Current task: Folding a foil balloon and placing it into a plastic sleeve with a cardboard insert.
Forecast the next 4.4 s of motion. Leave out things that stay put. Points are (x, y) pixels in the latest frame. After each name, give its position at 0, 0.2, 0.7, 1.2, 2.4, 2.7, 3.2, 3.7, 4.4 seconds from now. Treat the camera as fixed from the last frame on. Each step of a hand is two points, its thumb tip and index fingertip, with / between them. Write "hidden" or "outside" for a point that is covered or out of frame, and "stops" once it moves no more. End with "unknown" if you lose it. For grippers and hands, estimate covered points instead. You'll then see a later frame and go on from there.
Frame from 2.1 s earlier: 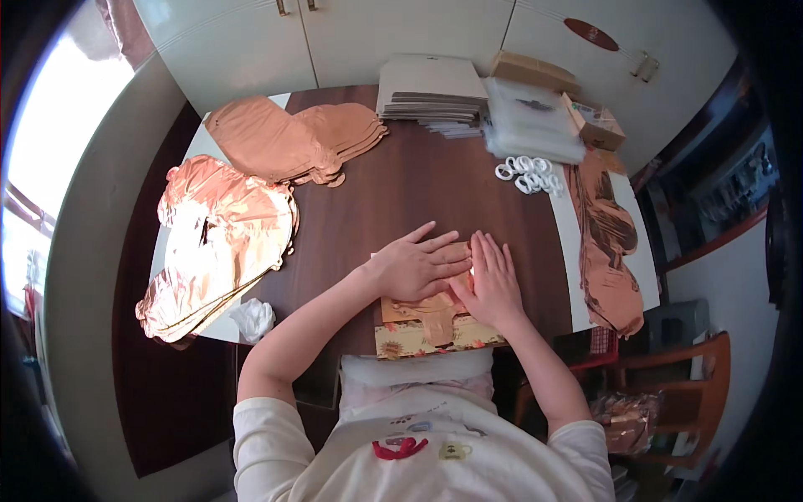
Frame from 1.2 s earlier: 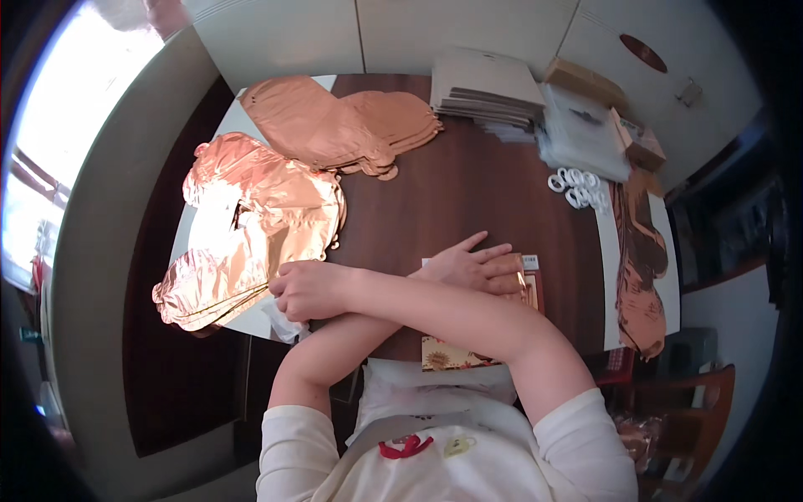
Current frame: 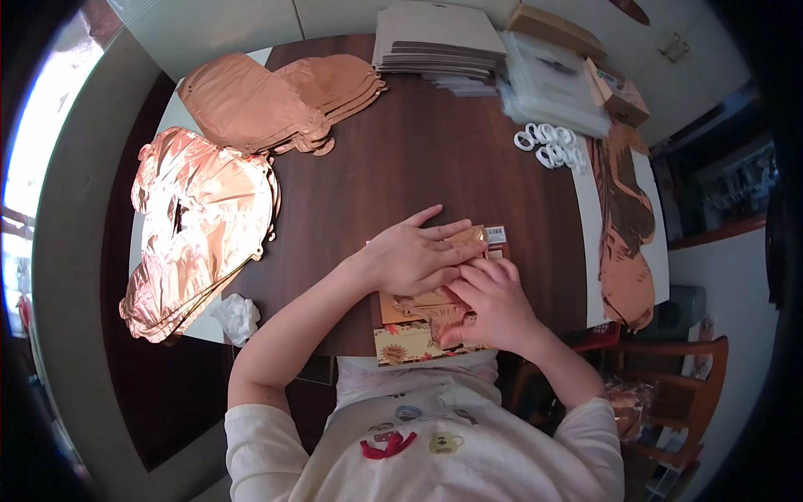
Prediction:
right hand: (444, 329)/(449, 284) (442, 328)/(446, 284) (448, 292)/(451, 280) (454, 287)/(454, 286) (461, 302)/(452, 293) (451, 323)/(444, 297) (443, 300)/(444, 293) (437, 356)/(439, 311) (452, 338)/(457, 305)

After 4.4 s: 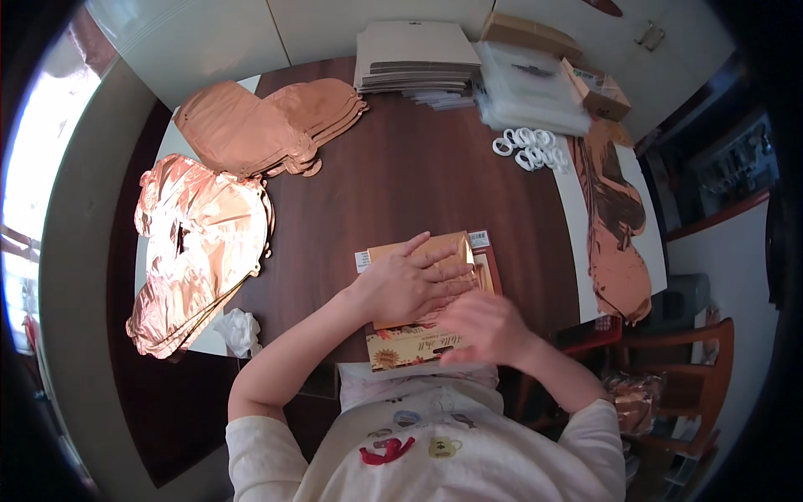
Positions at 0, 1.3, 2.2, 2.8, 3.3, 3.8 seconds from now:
folded copper foil balloon: (423, 280) (428, 297) (432, 300) (440, 302) (440, 326) (440, 337)
printed FALL cardboard insert: (429, 304) (425, 321) (423, 322) (336, 337) (362, 230) (365, 233)
left hand: (444, 303)/(469, 281) (409, 354)/(426, 317) (408, 359)/(435, 329) (302, 362)/(329, 333) (352, 285)/(346, 232) (431, 363)/(456, 337)
right hand: (443, 342)/(446, 310) (469, 315)/(477, 275) (492, 289)/(398, 261) (500, 297)/(414, 253) (508, 317)/(432, 268) (502, 330)/(433, 279)

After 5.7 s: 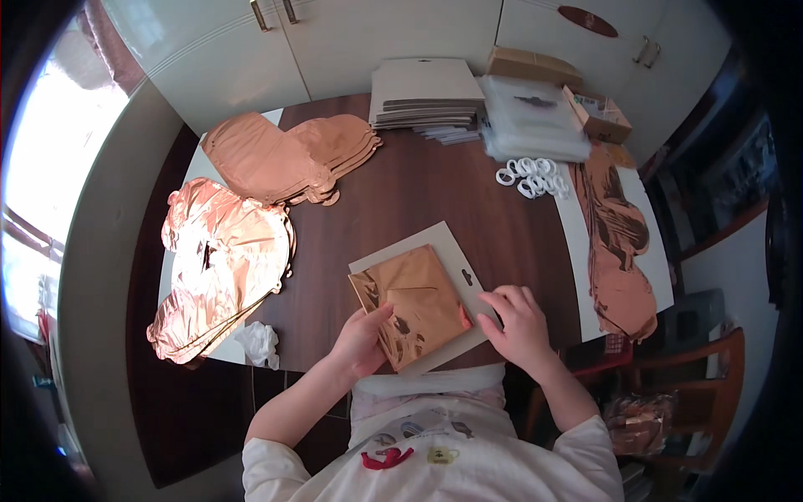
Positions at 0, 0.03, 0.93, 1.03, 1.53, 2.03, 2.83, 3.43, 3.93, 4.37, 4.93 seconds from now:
folded copper foil balloon: (409, 305) (411, 306) (415, 306) (416, 306) (419, 304) (418, 303) (419, 305) (418, 306) (405, 352) (399, 349) (393, 356)
printed FALL cardboard insert: (422, 299) (422, 298) (425, 300) (426, 300) (427, 300) (427, 300) (427, 301) (429, 300) (412, 342) (405, 340) (398, 346)
left hand: (387, 302)/(401, 296) (388, 302)/(403, 296) (374, 307)/(372, 280) (376, 312)/(364, 277) (446, 342)/(432, 282) (437, 352)/(426, 283) (427, 357)/(411, 281) (399, 365)/(372, 300) (391, 382)/(402, 377) (386, 371)/(392, 358) (381, 378)/(384, 368)
right hand: (482, 320)/(484, 294) (481, 315)/(482, 289) (470, 324)/(439, 248) (471, 325)/(438, 249) unknown

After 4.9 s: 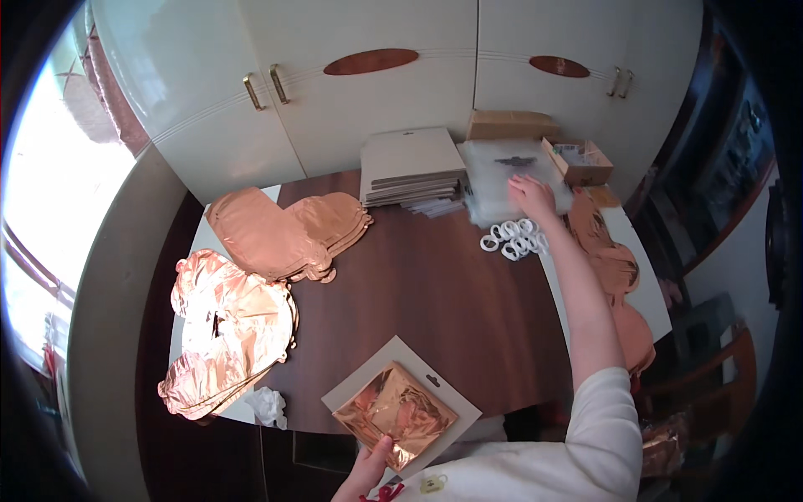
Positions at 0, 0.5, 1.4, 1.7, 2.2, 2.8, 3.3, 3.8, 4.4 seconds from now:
folded copper foil balloon: (397, 417) (393, 417) (408, 426) (411, 423) (403, 414) (405, 413) (404, 415) (407, 410) (413, 408)
printed FALL cardboard insert: (401, 407) (399, 409) (416, 419) (419, 417) (408, 407) (409, 405) (410, 404) stops
clear plastic sleeve: (512, 178) (444, 229) (445, 309) (446, 315) (452, 327) (450, 341) (435, 350) (431, 361) (421, 374)
left hand: (386, 437)/(389, 427) (383, 440)/(385, 427) (393, 447)/(404, 437) (397, 444)/(406, 433) (396, 437)/(402, 423) (402, 438)/(403, 424) (406, 435)/(414, 425) (412, 436)/(424, 428) (394, 448)/(399, 450)
right hand: (510, 188)/(509, 181) (454, 256)/(457, 257) (447, 344)/(438, 329) (447, 346)/(446, 342) (437, 365)/(441, 360) (431, 380)/(437, 375) (424, 394)/(424, 389) (420, 404)/(416, 396) (420, 419)/(414, 411)

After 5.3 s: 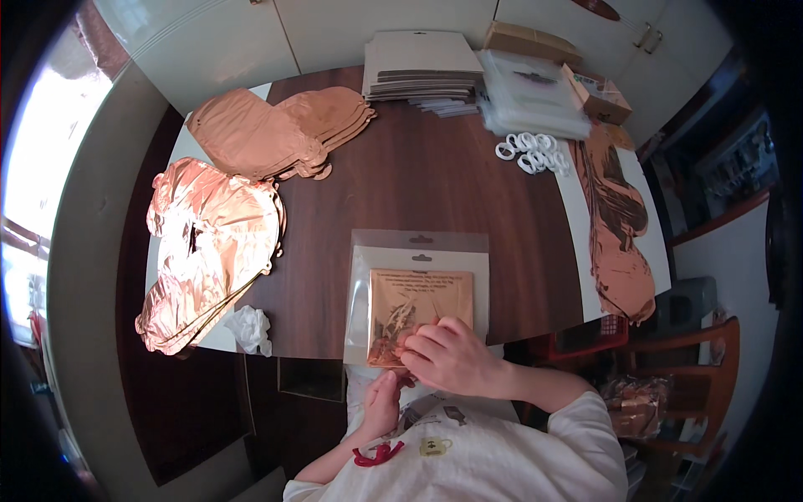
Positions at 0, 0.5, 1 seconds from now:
folded copper foil balloon: (420, 316) (417, 301) (415, 297)
printed FALL cardboard insert: (418, 309) (414, 292) (413, 289)
left hand: (386, 373)/(410, 367) (396, 369)/(416, 362) (393, 370)/(387, 347)
right hand: (417, 367)/(408, 354) (420, 350)/(417, 339) (444, 349)/(437, 313)

